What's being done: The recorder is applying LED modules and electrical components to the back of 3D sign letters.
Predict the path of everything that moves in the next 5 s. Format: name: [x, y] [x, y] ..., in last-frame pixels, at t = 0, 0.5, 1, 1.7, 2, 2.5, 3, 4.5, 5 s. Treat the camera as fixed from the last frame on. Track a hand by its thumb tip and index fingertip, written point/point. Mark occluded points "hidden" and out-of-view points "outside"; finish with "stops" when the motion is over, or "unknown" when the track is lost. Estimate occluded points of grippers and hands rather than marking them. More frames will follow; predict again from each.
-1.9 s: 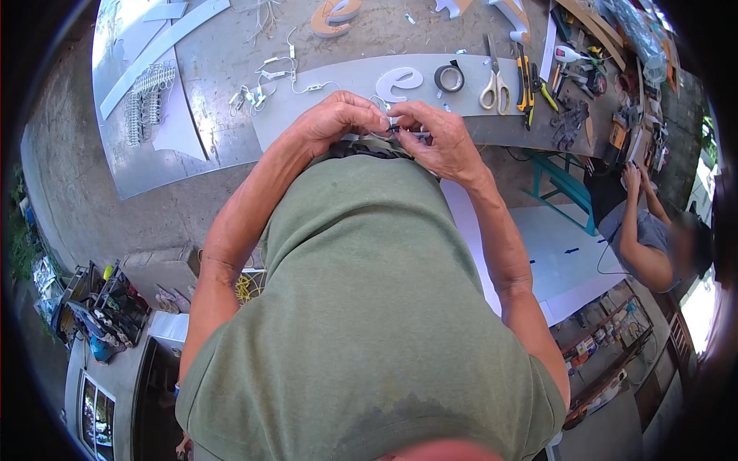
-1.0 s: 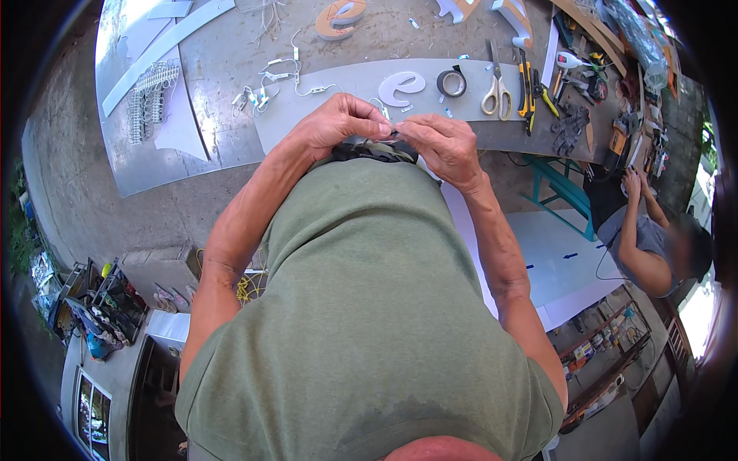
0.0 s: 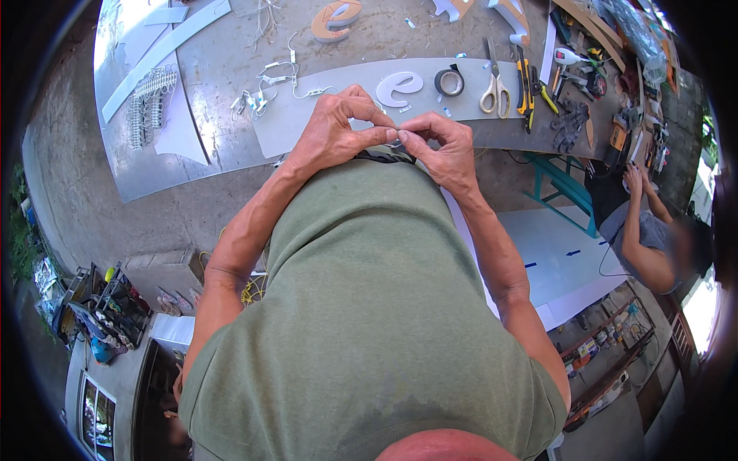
roll of black electrical tape: [449, 82] [449, 82] [449, 82] [449, 82] [449, 82] [451, 74] [449, 105] hidden [503, 183]
white wired LED module string: [394, 138] [393, 137] [395, 137] [393, 134] [386, 106] [366, 88] hidden hidden hidden
left hand: [392, 138]/[391, 127] [387, 137]/[389, 128] [388, 131]/[395, 123] [390, 129]/[390, 121] [374, 106]/[374, 97] [362, 67]/[362, 56] [430, 109]/[438, 105] [440, 145]/[451, 116] [475, 187]/[483, 161]
right hand: [403, 135]/[402, 129] [400, 142]/[401, 129] [402, 128]/[401, 131] [399, 122]/[399, 127] [415, 94]/[416, 88] [450, 87]/[454, 79] [459, 109]/[447, 93] [448, 148]/[455, 153] [497, 147]/[491, 146]

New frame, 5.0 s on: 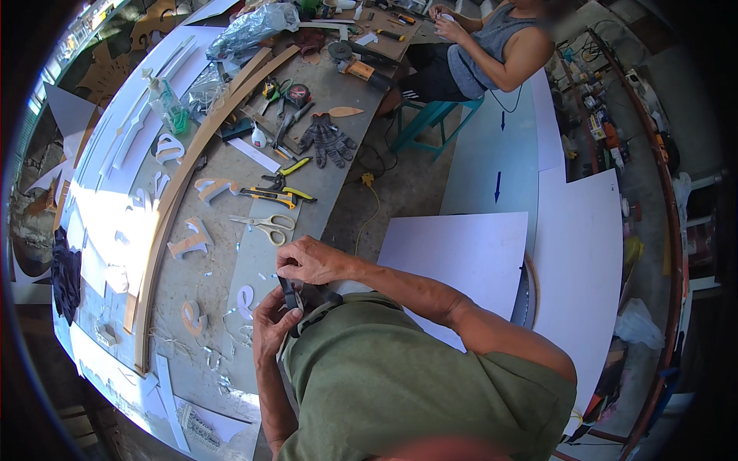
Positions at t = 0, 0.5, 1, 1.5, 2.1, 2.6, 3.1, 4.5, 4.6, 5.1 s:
roll of black electrical tape: [292, 296] [282, 313] [279, 318] [279, 326] [271, 325] [257, 322] [236, 334] [254, 324] stops
white-handled scissors: [264, 225] [264, 225] [264, 225] [264, 225] [264, 225] [264, 225] [267, 229] [287, 266] stops
left hand: [300, 308]/[294, 285] [282, 316]/[282, 304] [275, 315]/[255, 285] [277, 321]/[258, 295] [267, 319]/[255, 294] [255, 322]/[234, 294] [229, 331]/[193, 291] [252, 325]/[213, 281] stops
right hand: [283, 274]/[287, 273] [264, 285]/[265, 280] [249, 280]/[261, 278] [246, 286]/[259, 289] [230, 281]/[251, 282] [288, 234]/[286, 221] [285, 237]/[281, 235] [306, 271]/[300, 266] stops

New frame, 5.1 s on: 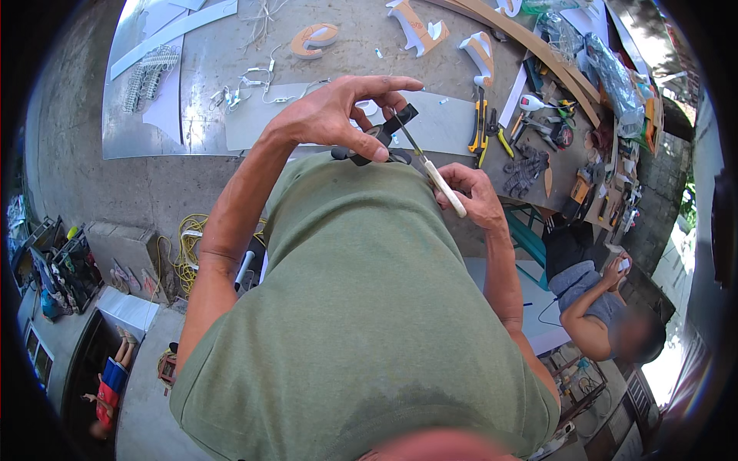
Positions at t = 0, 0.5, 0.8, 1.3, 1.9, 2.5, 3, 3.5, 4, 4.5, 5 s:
roll of black electrical tape: [370, 146] [371, 144] [401, 122] [402, 131] stops
white-handled scissors: [430, 167] [432, 170] [458, 131] [448, 110] [453, 120] stops
white wired LED module string: hidden hidden hidden hidden [340, 99] [323, 106] [318, 116] stops
small piece of black tape: hidden [410, 106] [417, 106] [427, 106] [378, 144] [335, 117] [336, 113] stops
left hand: [385, 161]/[417, 88] [379, 157]/[411, 81] [415, 132]/[431, 71] [428, 99]/[424, 94] [354, 132]/[351, 119] [318, 91]/[315, 86] [323, 106]/[327, 102] [325, 110]/[328, 105] stops
right hand: [435, 196]/[432, 182] [441, 198]/[437, 178] [458, 151]/[467, 146] [436, 126]/[449, 117] [383, 147]/[386, 147] [341, 121]/[338, 119] [343, 115]/[341, 111] stops

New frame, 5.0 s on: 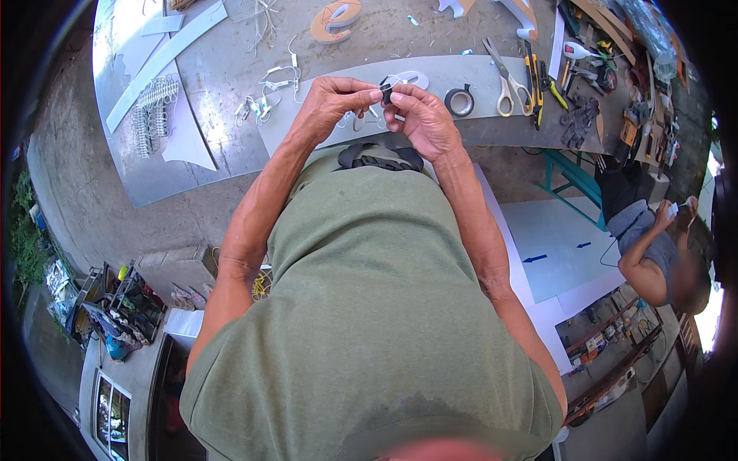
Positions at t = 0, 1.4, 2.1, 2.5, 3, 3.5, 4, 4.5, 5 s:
white wired LED module string: [369, 111] [358, 118] [367, 121] [367, 123] [367, 123] [370, 123] [374, 126] [376, 127] [380, 129]
small piece of black tape: [386, 95] [372, 110] [376, 111] [378, 111] [379, 110] [376, 106] [376, 106] [375, 109] [374, 115]
left hand: [378, 95]/[379, 94] [365, 112]/[365, 107] [371, 113]/[370, 108] [372, 113]/[372, 107] [374, 115]/[374, 106] [371, 111]/[368, 104] [369, 110]/[370, 103] [368, 112]/[370, 107] [367, 112]/[369, 109]
right hand: [396, 97]/[390, 93] [381, 116]/[379, 88] [384, 117]/[379, 102] [383, 120]/[381, 108] [386, 118]/[384, 109] [384, 114]/[380, 104] [390, 94]/[382, 106] [380, 110]/[381, 112] [377, 113]/[378, 113]

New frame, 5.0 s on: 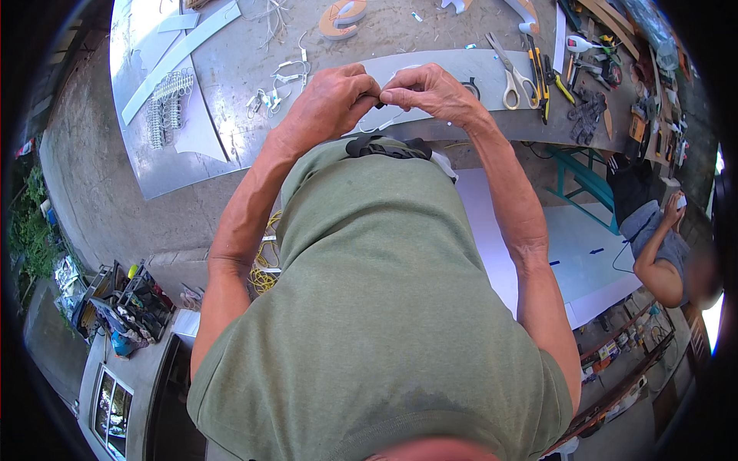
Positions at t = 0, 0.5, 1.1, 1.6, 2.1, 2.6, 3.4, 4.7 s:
small piece of black tape: [379, 104] [383, 112] [382, 110] [384, 110] [393, 114] [403, 105] [408, 113] [402, 117]
left hand: [373, 101]/[375, 98] [374, 108]/[378, 102] [377, 107]/[373, 105] [377, 108]/[377, 109] [386, 115]/[387, 114] [390, 118]/[393, 113] [397, 124]/[394, 121] [390, 119]/[393, 111]
right hand: [383, 101]/[384, 104] [390, 110]/[391, 105] [389, 103]/[391, 108] [401, 112]/[396, 92] [397, 121]/[395, 103] [400, 114]/[403, 110] [409, 125]/[418, 107] [408, 127]/[415, 121]

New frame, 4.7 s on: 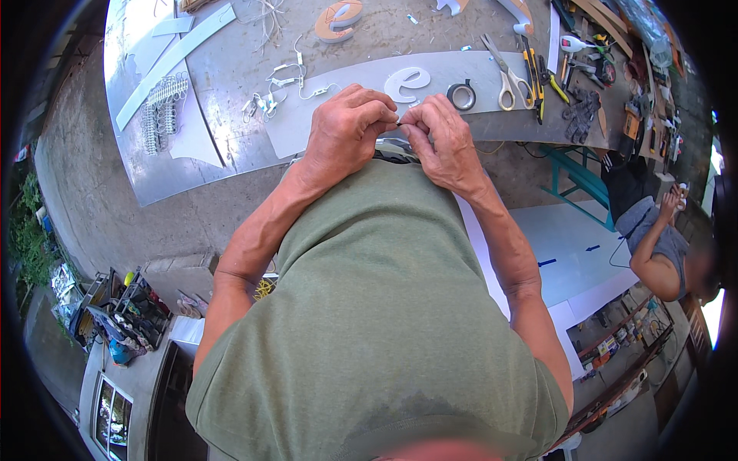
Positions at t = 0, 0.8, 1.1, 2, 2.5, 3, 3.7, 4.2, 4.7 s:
white wired LED module string: [394, 127] [381, 136] [382, 137] [399, 125] stops
left hand: [387, 122]/[390, 113] [390, 129]/[392, 124] [389, 126]/[393, 122] [394, 125]/[403, 119] [402, 129]/[404, 123] [394, 118]/[393, 121] [394, 123]/[398, 122] [389, 120]/[394, 114] [395, 123]/[403, 114]
right hand: [405, 129]/[412, 124] [405, 137]/[403, 118] [405, 133]/[403, 120] [405, 126]/[411, 122] [410, 128]/[416, 127] [411, 126]/[426, 106] [413, 131]/[411, 117] [410, 127]/[411, 119] [414, 126]/[422, 120]

